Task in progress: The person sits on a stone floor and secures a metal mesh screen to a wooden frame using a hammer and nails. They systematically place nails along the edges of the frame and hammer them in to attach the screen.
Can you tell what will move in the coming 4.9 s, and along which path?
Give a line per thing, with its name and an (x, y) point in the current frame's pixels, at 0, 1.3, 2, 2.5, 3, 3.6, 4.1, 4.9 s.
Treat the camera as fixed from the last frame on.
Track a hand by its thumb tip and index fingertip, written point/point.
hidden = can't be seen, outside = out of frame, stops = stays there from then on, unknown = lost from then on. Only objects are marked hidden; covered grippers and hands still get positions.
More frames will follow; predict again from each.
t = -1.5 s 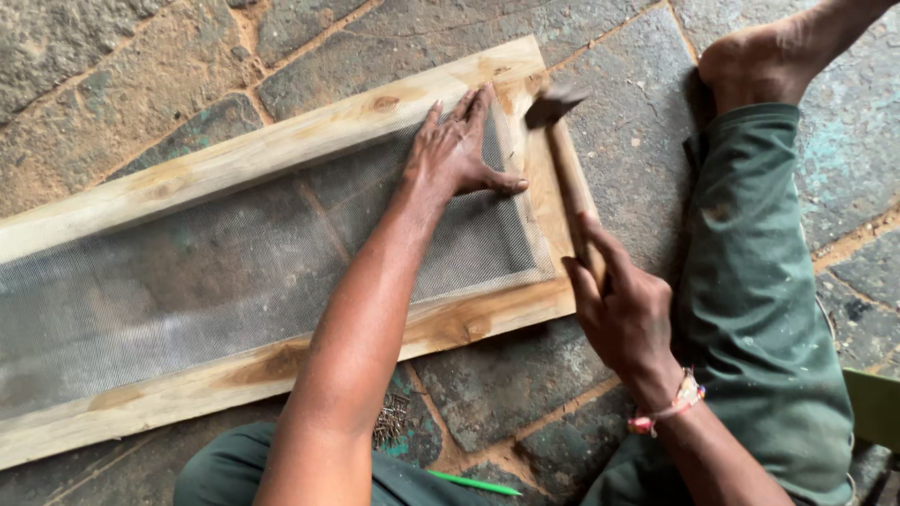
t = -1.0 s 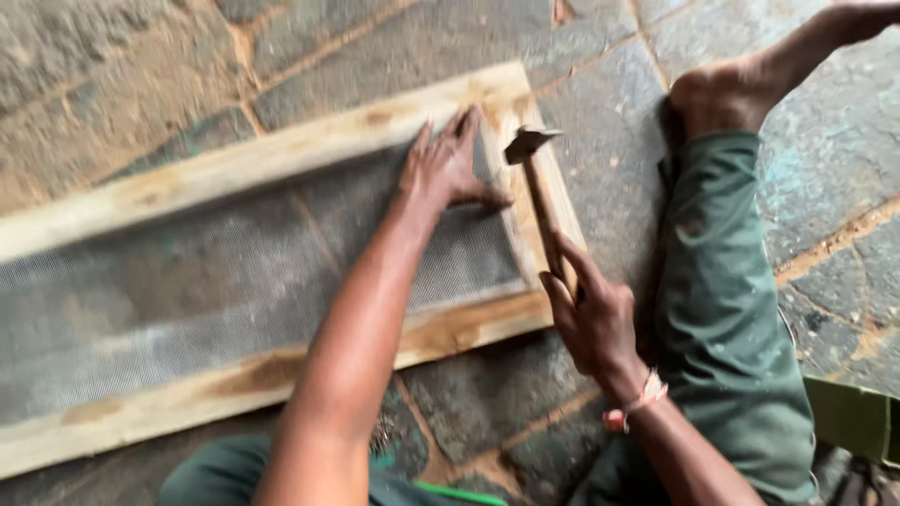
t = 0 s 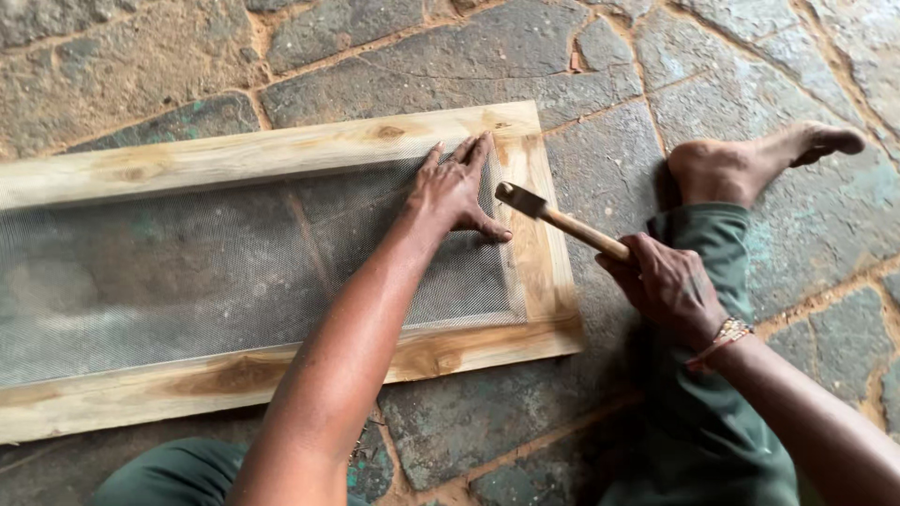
hammer with wooden handle: (570, 226) (573, 205) (551, 244) (548, 234) (545, 235) (539, 236) (557, 226) (540, 243)
left hand: (504, 244)/(480, 132) (508, 245)/(482, 133) (505, 246)/(480, 132) (502, 249)/(480, 131) (503, 249)/(483, 130) (502, 247)/(479, 132) (501, 246)/(477, 136) (342, 446)/(341, 433)
right hand: (602, 263)/(625, 254) (612, 219)/(641, 213) (557, 306)/(574, 259) (562, 303)/(577, 251) (566, 305)/(574, 254) (565, 290)/(571, 244) (570, 288)/(572, 246) (554, 298)/(557, 255)

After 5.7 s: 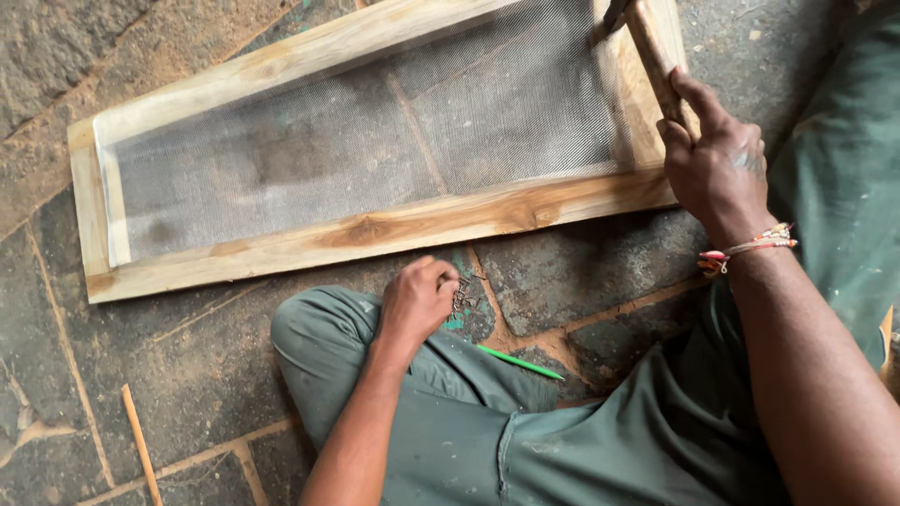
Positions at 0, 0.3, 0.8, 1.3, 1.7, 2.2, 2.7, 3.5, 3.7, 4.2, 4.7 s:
hammer with wooden handle: (657, 63) (653, 60) (656, 29) outside outside outside outside stops
small metal nail: hidden (463, 285) (508, 177) (555, 62) outside outside outside outside stops
left hand: (452, 284)/(452, 279) (458, 288)/(455, 286) (512, 338)/(523, 344) (584, 124)/(585, 133) outside outside outside outside outside outside outside
right hand: (664, 124)/(678, 74) (662, 122)/(676, 74) (663, 99)/(683, 46) (648, 51)/outside (658, 39)/outside (683, 32)/outside (675, 44)/outside stops

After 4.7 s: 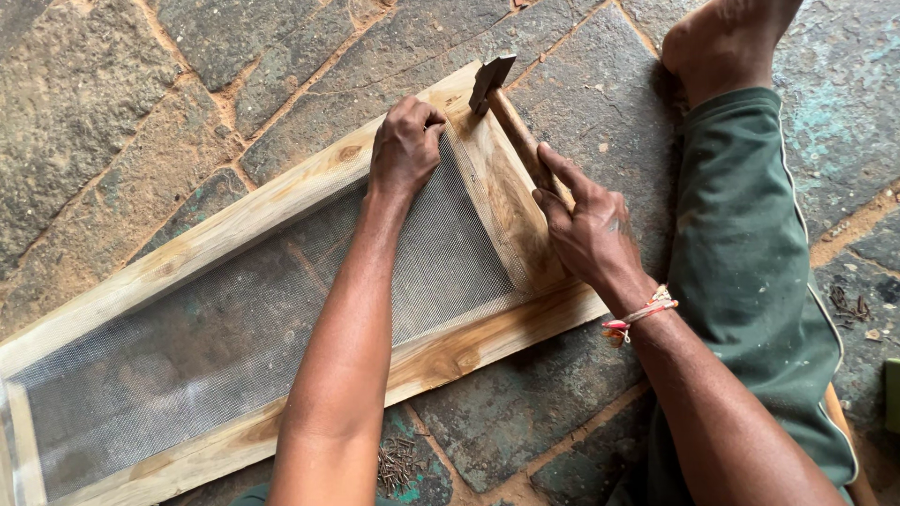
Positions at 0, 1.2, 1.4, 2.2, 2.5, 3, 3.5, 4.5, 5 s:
hammer with wooden handle: (517, 138) (519, 142) (512, 139) (484, 156) (503, 155) (493, 132) (501, 143) (528, 101) (527, 104)
left hand: (436, 125)/(437, 126) (443, 125)/(439, 127) (444, 124)/(440, 127) (444, 128)/(438, 126) (443, 121)/(430, 109) (438, 122)/(416, 95) stops
right hand: (537, 192)/(545, 145) (535, 194)/(542, 146) (539, 197)/(537, 154) (519, 211)/(513, 162) (533, 212)/(529, 166) (511, 206)/(512, 158) (516, 216)/(519, 172) (571, 122)/(597, 103) (568, 123)/(595, 108)

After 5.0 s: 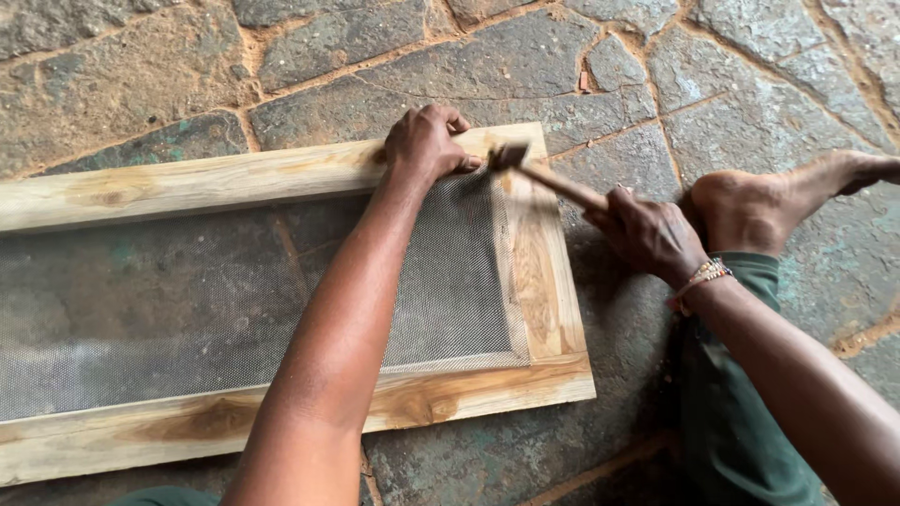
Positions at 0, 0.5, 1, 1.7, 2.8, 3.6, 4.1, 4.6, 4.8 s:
hammer with wooden handle: (562, 184) (558, 189) (580, 256) (538, 309) (544, 299) (547, 299) (542, 302) (531, 301) (511, 303)
left hand: (475, 160)/(464, 131) (478, 166)/(460, 135) (483, 236)/(466, 179) (433, 435)/(446, 398) (432, 430)/(424, 387) (349, 374)/(364, 363) (354, 415)/(368, 399) (352, 403)/(362, 387) (351, 407)/(359, 389)
right hand: (594, 216)/(620, 213) (591, 226)/(617, 229) (594, 320)/(605, 343) (504, 377)/(562, 376) (501, 379)/(565, 375) (503, 375)/(562, 368) (497, 379)/(566, 375) (484, 379)/(559, 378) (469, 386)/(547, 376)

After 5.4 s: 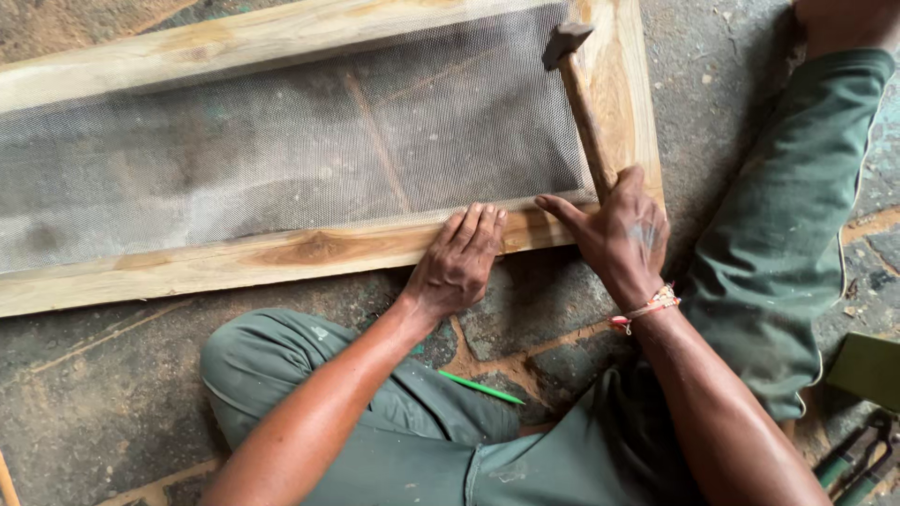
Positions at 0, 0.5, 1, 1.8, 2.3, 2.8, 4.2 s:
hammer with wooden handle: (586, 119) (563, 126) (561, 125) (559, 137) (557, 138) (553, 130) (558, 140)
small metal nail: hidden hidden hidden hidden hidden (481, 239) (506, 203)
left hand: (482, 246)/(499, 213) (487, 253)/(499, 219) (493, 261)/(491, 224) (417, 328)/(418, 325) (419, 317)/(413, 314) (469, 233)/(472, 227) (502, 201)/(504, 187)
right hand: (542, 202)/(614, 195) (524, 207)/(601, 192) (524, 209)/(599, 192) (525, 211)/(595, 190) (526, 210)/(594, 189) (521, 208)/(591, 193) (565, 203)/(599, 205)

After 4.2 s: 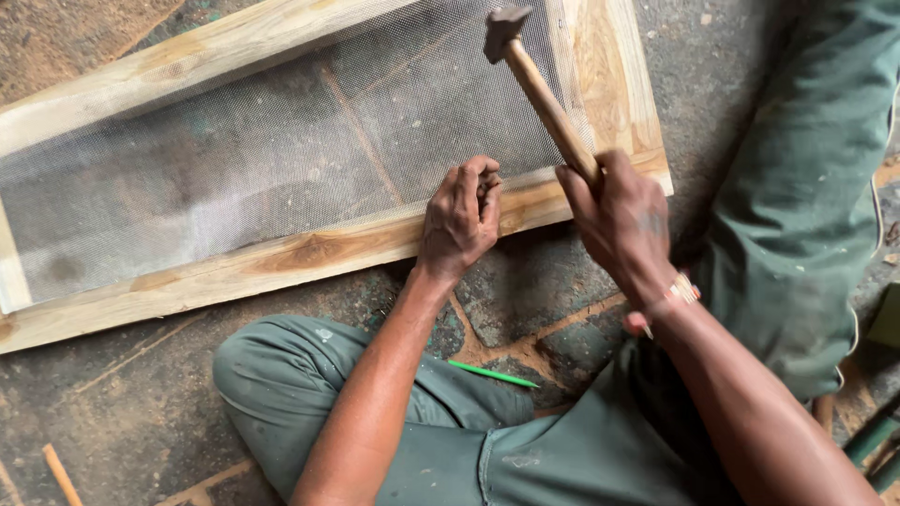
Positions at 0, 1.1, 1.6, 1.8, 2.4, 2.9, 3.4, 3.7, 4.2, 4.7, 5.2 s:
hammer with wooden handle: (544, 105) (558, 242) (558, 246) (558, 248) (558, 247) (556, 247) (564, 240) (573, 239) (558, 241) (546, 248) (524, 248)
left hand: (493, 179)/(492, 165) (491, 182)/(495, 169) (490, 184)/(484, 174) (495, 181)/(491, 166) (497, 182)/(496, 168) (494, 183)/(485, 170) (501, 213)/(474, 174) (510, 244)/(475, 195) (503, 235)/(470, 194) (503, 245)/(455, 205) (505, 247)/(453, 204)
right hand: (560, 174)/(597, 170) (578, 313)/(587, 263) (579, 312)/(582, 266) (579, 318)/(580, 269) (577, 314)/(582, 268) (574, 313)/(578, 267) (576, 315)/(585, 274) (579, 312)/(590, 271) (568, 315)/(580, 278) (558, 321)/(574, 274) (549, 320)/(548, 279)

